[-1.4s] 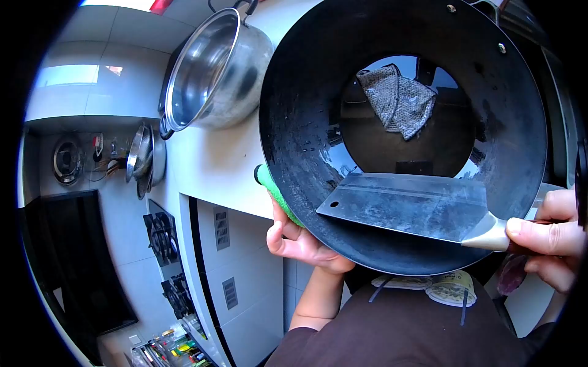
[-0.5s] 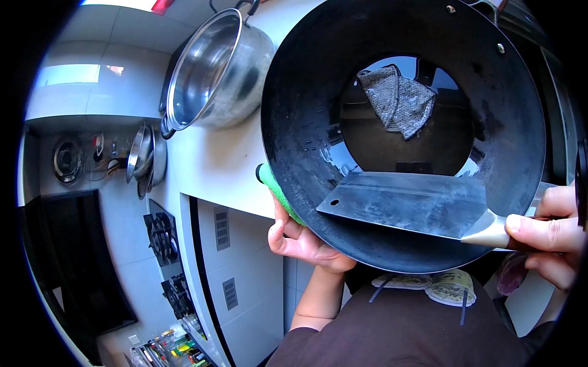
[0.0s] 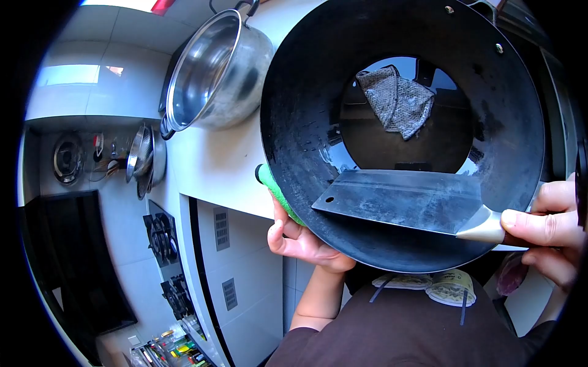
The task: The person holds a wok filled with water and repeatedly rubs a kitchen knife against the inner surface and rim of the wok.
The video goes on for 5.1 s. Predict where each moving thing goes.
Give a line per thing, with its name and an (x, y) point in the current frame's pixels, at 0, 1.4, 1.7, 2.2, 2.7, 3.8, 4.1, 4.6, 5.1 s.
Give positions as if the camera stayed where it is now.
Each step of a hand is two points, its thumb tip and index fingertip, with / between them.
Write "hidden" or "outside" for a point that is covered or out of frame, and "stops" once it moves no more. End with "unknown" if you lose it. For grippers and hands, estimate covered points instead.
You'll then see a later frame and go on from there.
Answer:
black wok with wooden handle: (401, 128) (406, 134) (394, 112) (389, 94) (402, 97) (406, 106) (408, 108) (412, 112) (418, 113)
cleaver with wooden handle: (427, 204) (434, 179) (439, 130) (432, 115) (400, 205) (385, 205) (382, 199) (389, 207) (392, 193)
green cloth with black trim: (277, 194) (279, 197) (278, 173) (291, 177) (329, 192) (326, 190) (329, 193) (329, 194) (334, 192)
left hand: (312, 226)/(276, 210) (349, 218)/(278, 210) (323, 206)/(253, 172) (292, 170)/(276, 148) (303, 188)/(288, 147) (324, 196)/(310, 147) (329, 199)/(313, 149) (334, 201)/(312, 149) (342, 198)/(323, 150)
right hand: (530, 247)/(511, 214) (517, 227)/(502, 201) (505, 183)/(494, 150) (483, 153)/(470, 126) (483, 226)/(454, 189) (476, 262)/(447, 222) (474, 260)/(441, 211) (479, 264)/(446, 214) (477, 255)/(443, 205)

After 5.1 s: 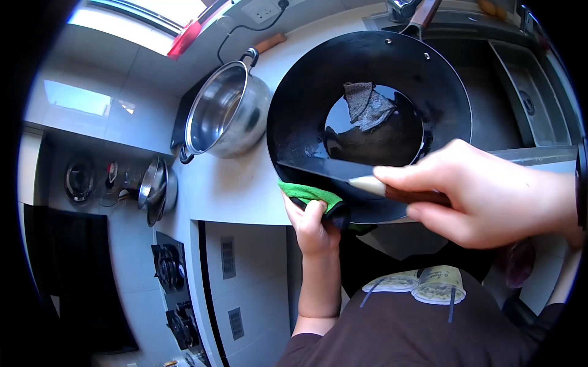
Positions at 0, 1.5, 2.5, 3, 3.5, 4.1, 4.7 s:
black wok with wooden handle: (369, 127) (371, 128) (390, 125) (384, 138) (382, 135) (381, 142) (370, 150)
cleaver with wooden handle: (337, 172) (332, 163) (396, 155) (397, 125) (401, 133) (400, 138) (369, 155)
green cloth with black trim: (311, 195) (313, 197) (309, 195) (283, 183) (295, 186) (287, 178) (290, 191)
left hand: (318, 198)/(301, 164) (321, 203)/(304, 166) (317, 197)/(286, 159) (290, 185)/(269, 153) (280, 173)/(288, 157) (279, 174)/(270, 158) (273, 165)/(289, 144)
right hand: (421, 210)/(381, 178) (424, 207)/(384, 178) (456, 203)/(449, 184) (448, 158)/(424, 137) (456, 166)/(430, 146) (455, 158)/(428, 142) (424, 163)/(409, 157)

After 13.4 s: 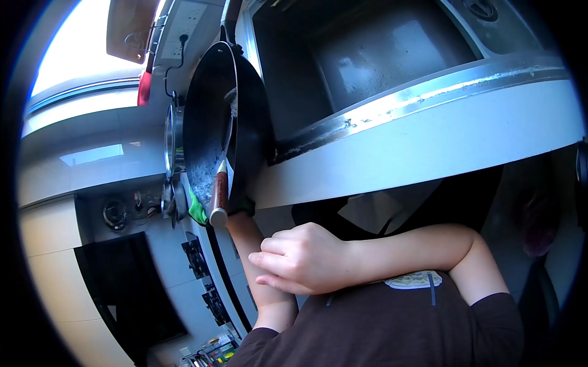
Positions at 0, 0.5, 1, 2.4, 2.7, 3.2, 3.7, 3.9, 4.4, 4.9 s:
black wok with wooden handle: hidden hidden (215, 142) (222, 140) (225, 139) stops
cleaver with wooden handle: (225, 158) (225, 158) (215, 152) (211, 191) (209, 190) (208, 185) (207, 194) (205, 184) (208, 187) (207, 196)
right hand: (262, 278)/(259, 258) (234, 289)/(215, 280) (214, 212)/(204, 203) (195, 237)/(185, 201) (194, 231)/(182, 203) (194, 219)/(178, 196) (190, 236)/(185, 208) (189, 222)/(182, 197) (192, 225)/(187, 200) (189, 239)/(185, 211)

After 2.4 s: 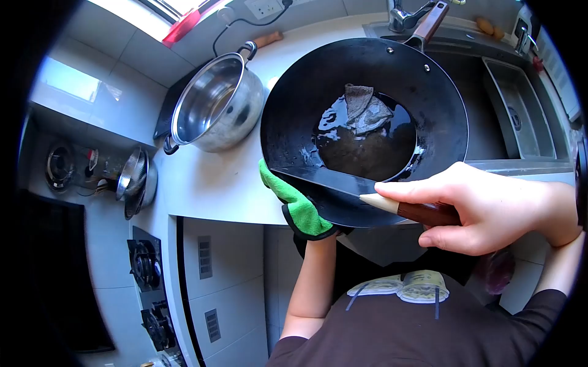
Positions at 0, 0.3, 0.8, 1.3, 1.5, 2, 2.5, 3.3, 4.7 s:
cleaver with wooden handle: (340, 186) (339, 184) (331, 176) (335, 188) (327, 174) (330, 179) (338, 191) (330, 182) (326, 179)
right hand: (429, 235)/(379, 184) (432, 227)/(374, 186) (416, 213)/(358, 172) (430, 233)/(373, 195) (414, 215)/(360, 177) (416, 219)/(362, 185) (431, 237)/(374, 200) (413, 224)/(359, 189) (407, 222)/(355, 189)

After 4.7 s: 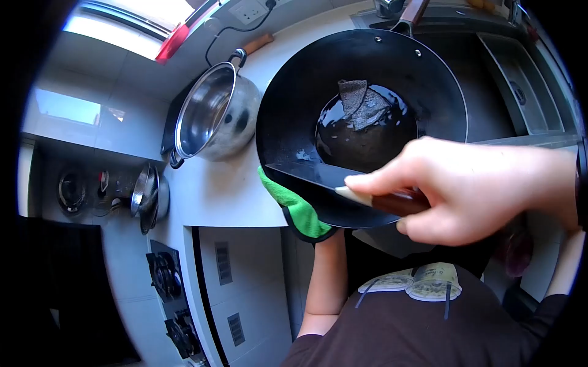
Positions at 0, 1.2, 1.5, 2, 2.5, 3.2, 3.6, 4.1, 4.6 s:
cleaver with wooden handle: (326, 179) (364, 136) (388, 119) (379, 124) (352, 152) (336, 198) (335, 194) (331, 198) (328, 197)
left hand: (298, 179)/(278, 161) (289, 192)/(278, 167) (300, 184)/(268, 156) (302, 183)/(275, 158) (300, 182)/(277, 154) (298, 182)/(263, 167) (320, 175)/(262, 170) (324, 177)/(268, 168) (313, 173)/(257, 171)
right hand: (407, 218)/(352, 189) (441, 156)/(410, 141) (462, 141)/(438, 127) (452, 134)/(427, 119) (365, 215)/(365, 178) (419, 249)/(402, 210) (424, 241)/(403, 206) (422, 255)/(403, 214) (414, 257)/(396, 215)

